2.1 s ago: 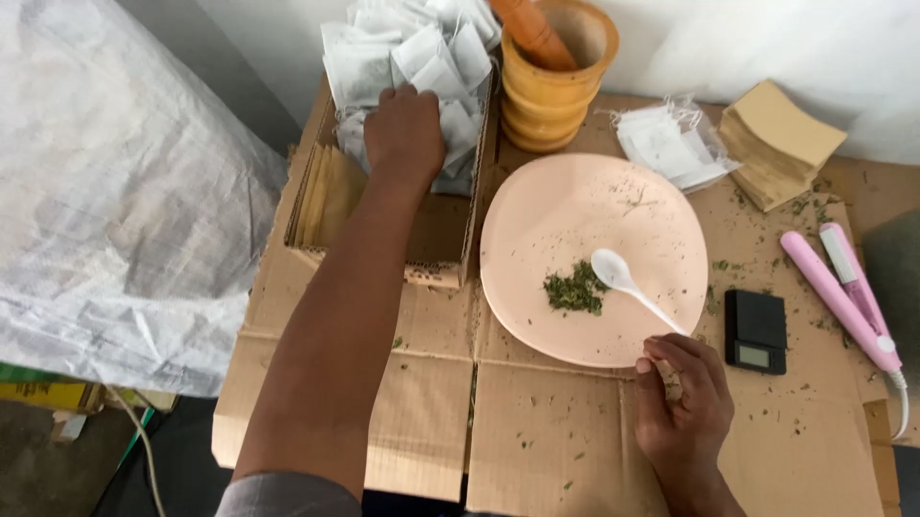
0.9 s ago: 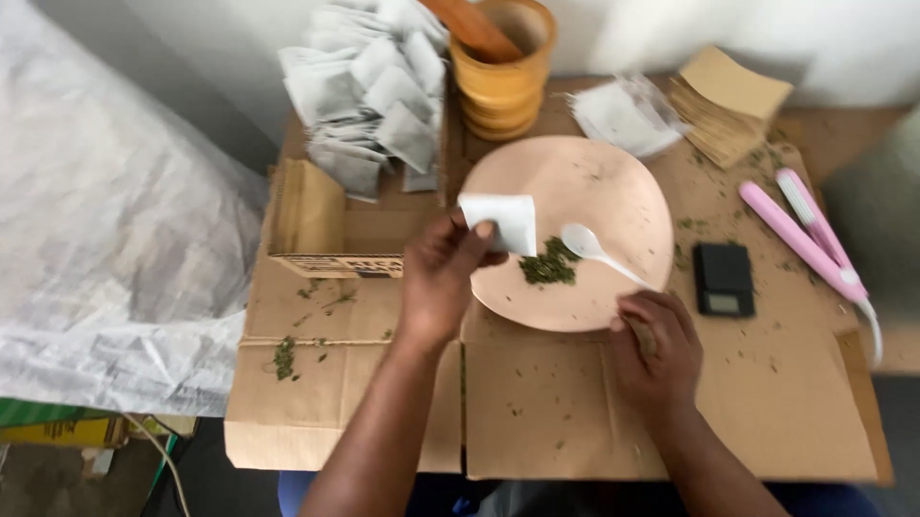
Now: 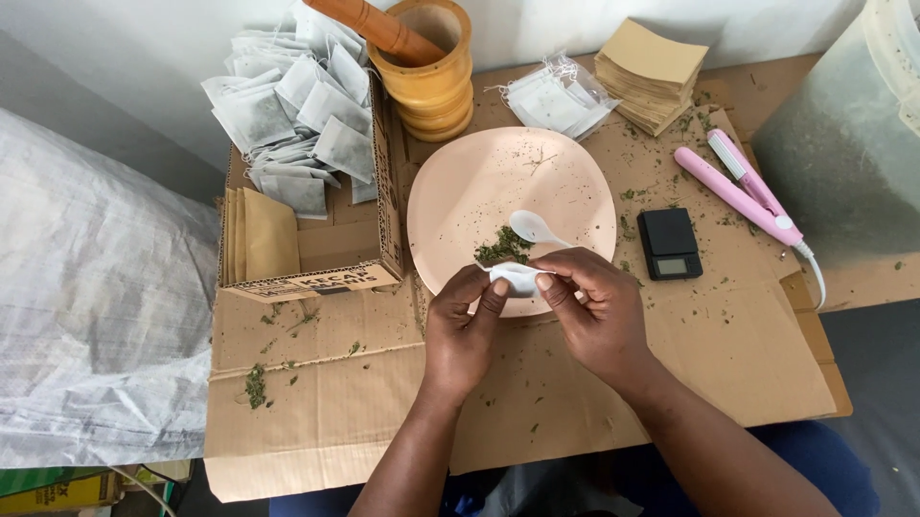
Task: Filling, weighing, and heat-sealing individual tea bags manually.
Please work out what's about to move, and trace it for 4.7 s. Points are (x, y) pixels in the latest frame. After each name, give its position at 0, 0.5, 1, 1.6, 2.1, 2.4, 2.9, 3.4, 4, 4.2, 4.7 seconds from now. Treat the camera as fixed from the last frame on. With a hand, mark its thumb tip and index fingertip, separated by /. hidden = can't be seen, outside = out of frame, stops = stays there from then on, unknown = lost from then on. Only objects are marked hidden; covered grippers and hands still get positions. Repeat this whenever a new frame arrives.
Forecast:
white filled tea bag: (515, 280) (494, 291) (480, 284) (481, 291) (481, 290) (483, 291) (486, 292) stops
left hand: (508, 276)/(524, 277) (477, 290)/(484, 290) (465, 281)/(463, 274) (468, 287)/(466, 282) (469, 288)/(467, 285) (468, 290)/(466, 288) (472, 293)/(472, 285) (473, 292)/(470, 283) (473, 292)/(472, 285) (474, 292)/(471, 283) (479, 295)/(477, 295)
right hand: (541, 273)/(532, 260) (597, 276)/(589, 262) (703, 268)/(698, 253) (720, 270)/(718, 247) (718, 269)/(719, 246) (717, 268)/(718, 247) (718, 268)/(716, 247) (718, 266)/(717, 246) (719, 268)/(717, 245) (720, 267)/(717, 245) (602, 299)/(601, 274)

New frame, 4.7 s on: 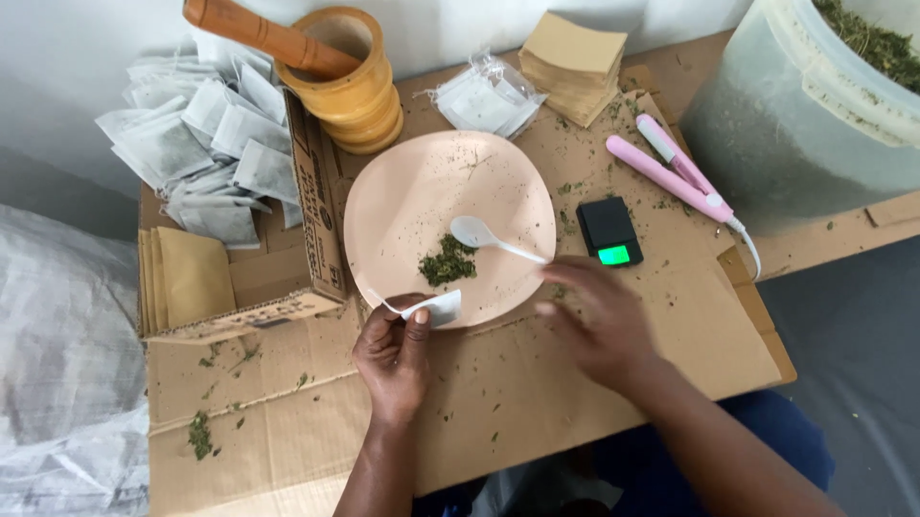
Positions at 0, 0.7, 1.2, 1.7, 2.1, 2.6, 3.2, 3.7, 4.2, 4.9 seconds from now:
white filled tea bag: (437, 307) (518, 267) (622, 201) (614, 206) stops
left hand: (422, 311)/(420, 310) (421, 316)/(422, 310) (416, 315)/(419, 311) (415, 314)/(420, 309) (416, 313)/(421, 309) (418, 312)/(421, 308) (417, 312)/(422, 308) (417, 313)/(422, 308) (423, 331)/(426, 309) unknown
right hand: (545, 299)/(541, 275) (542, 262)/(535, 234) (650, 186)/(657, 152) (637, 187)/(639, 152) (648, 185)/(646, 163) (664, 184)/(655, 170) (661, 184)/(654, 171) stops

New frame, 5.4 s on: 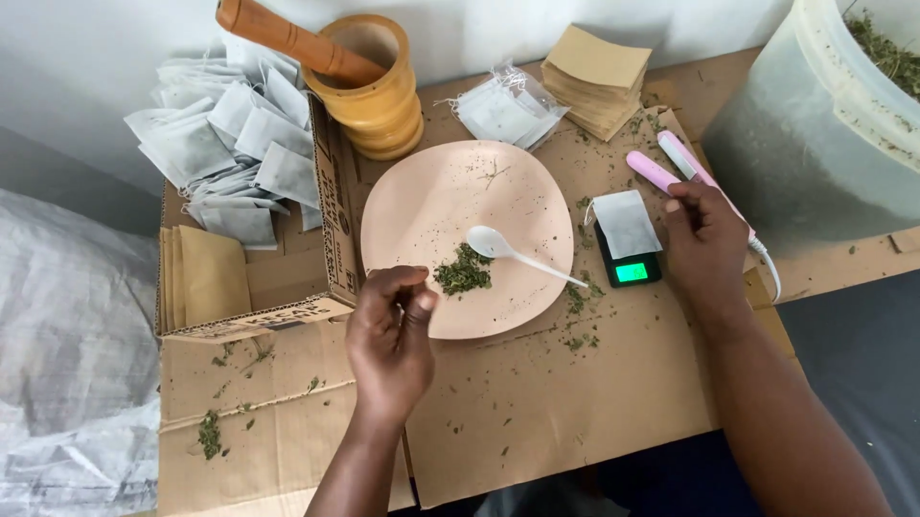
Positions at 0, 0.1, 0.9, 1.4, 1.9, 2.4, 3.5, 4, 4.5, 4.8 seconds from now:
white filled tea bag: (625, 224) (625, 224) (625, 224) (626, 223) (586, 206) (480, 264) (435, 255) (438, 257) stops
white plastic spoon: (513, 253) (513, 253) (513, 253) (513, 253) (513, 253) hidden (491, 215) (484, 231) (476, 244) (483, 238)
left hand: (423, 295)/(418, 278) (403, 292)/(409, 280) (409, 290)/(410, 285) (406, 294)/(408, 287) (413, 293)/(409, 287) (489, 285)/(464, 236) (411, 256)/(417, 260) (410, 265)/(418, 253) (414, 263)/(427, 247) (416, 284)/(416, 230)
right hand: (672, 203)/(666, 189) (672, 203)/(668, 188) (643, 193)/(645, 180) (643, 194)/(641, 176) (618, 186)/(613, 158) (508, 248)/(500, 222) (532, 231)/(519, 213) (552, 239)/(512, 224) (533, 231)/(498, 230) (539, 232)/(505, 228)

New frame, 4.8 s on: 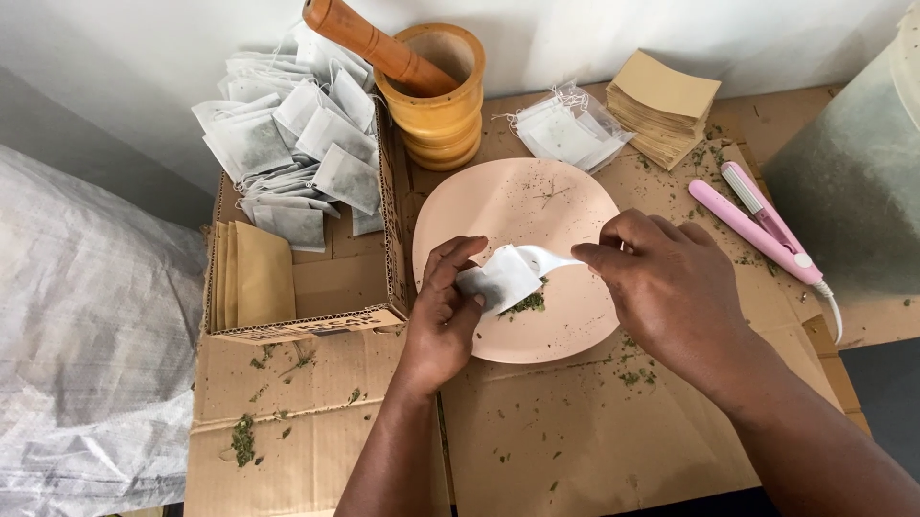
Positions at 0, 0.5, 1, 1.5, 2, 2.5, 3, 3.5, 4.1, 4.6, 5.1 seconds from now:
white filled tea bag: (499, 280) (509, 264) (514, 263) (512, 267) (511, 266) (506, 261) (505, 264) (496, 256) (484, 249) (475, 247) (472, 249)
white plastic spoon: (552, 260) (562, 254) (562, 262) (562, 270) (563, 266) (560, 261) (557, 267) (570, 249) (573, 248) (550, 259) (554, 260)
left hand: (475, 301)/(484, 246) (484, 280)/(481, 256) (493, 286)/(486, 247) (490, 284)/(482, 244) (491, 283)/(483, 243) (485, 280)/(474, 240) (484, 281)/(473, 240) (474, 276)/(460, 235) (461, 274)/(446, 230) (460, 275)/(438, 226) (469, 276)/(448, 225)
right hand: (614, 260)/(580, 252) (618, 262)/(584, 250) (604, 268)/(572, 256) (590, 276)/(563, 258) (588, 273)/(566, 257) (593, 266)/(570, 249) (585, 273)/(563, 253) (612, 255)/(591, 243) (619, 262)/(602, 243) (593, 272)/(579, 261) (591, 286)/(580, 273)

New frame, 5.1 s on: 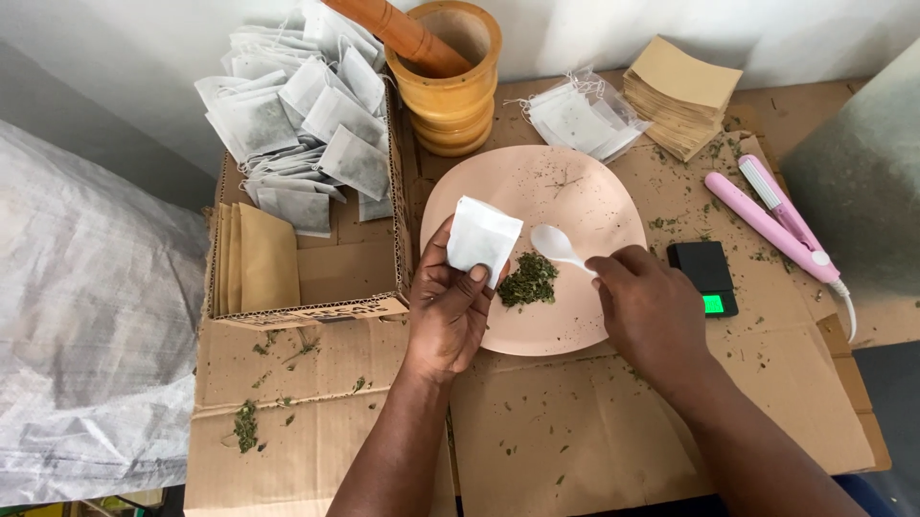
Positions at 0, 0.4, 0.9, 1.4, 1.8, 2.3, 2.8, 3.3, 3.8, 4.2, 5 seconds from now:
white filled tea bag: (483, 238) (511, 258) (525, 270) (531, 286) (516, 275) stops
white plastic spoon: (565, 251) (595, 257) stops
left hand: (480, 266)/(459, 213) (505, 281)/(493, 230) (518, 278)/(538, 273) (534, 288)/(544, 278) (520, 279)/(526, 275) stops
right hand: (603, 279)/(592, 266) (553, 258)/(544, 239) (555, 253)/(546, 241) (553, 273)/(543, 264) (636, 276)/(624, 260) (749, 307)/(735, 289) (745, 295)/(734, 274) (747, 292)/(729, 275) (747, 292)/(727, 274) (762, 294)/(745, 278) (766, 303)/(736, 294)

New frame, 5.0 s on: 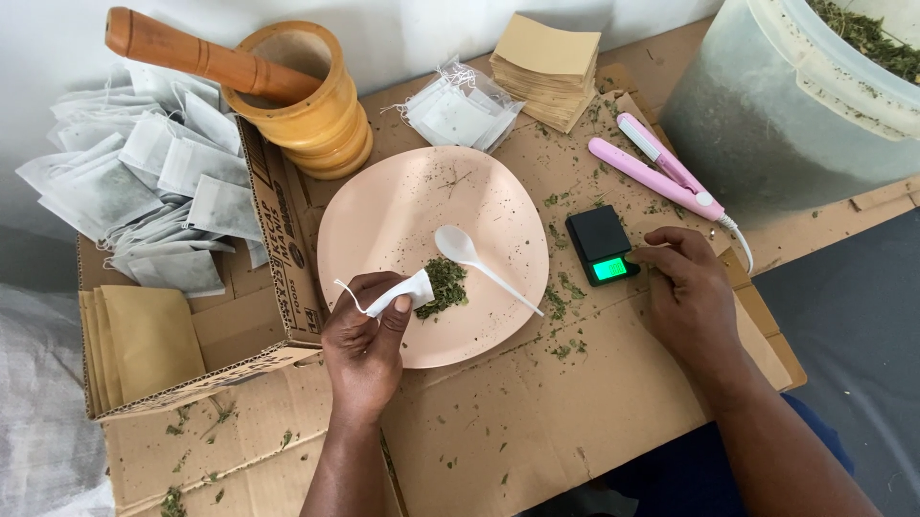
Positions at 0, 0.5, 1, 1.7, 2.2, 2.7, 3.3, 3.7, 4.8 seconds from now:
white filled tea bag: (404, 293) (404, 293) (418, 297) (421, 296) (422, 298) (553, 222) (599, 218) stops
left hand: (406, 296)/(412, 288) (406, 297)/(412, 288) (421, 304)/(428, 295) (416, 302)/(410, 295) (398, 297)/(393, 299) (395, 294)/(390, 276) stops
right hand: (660, 258)/(632, 255) (665, 258)/(635, 254) (496, 304)/(481, 271) (438, 286)/(423, 274) (446, 278)/(433, 272) (583, 193)/(571, 189) (621, 189)/(611, 181) (630, 190)/(617, 183) (644, 184)/(636, 177)

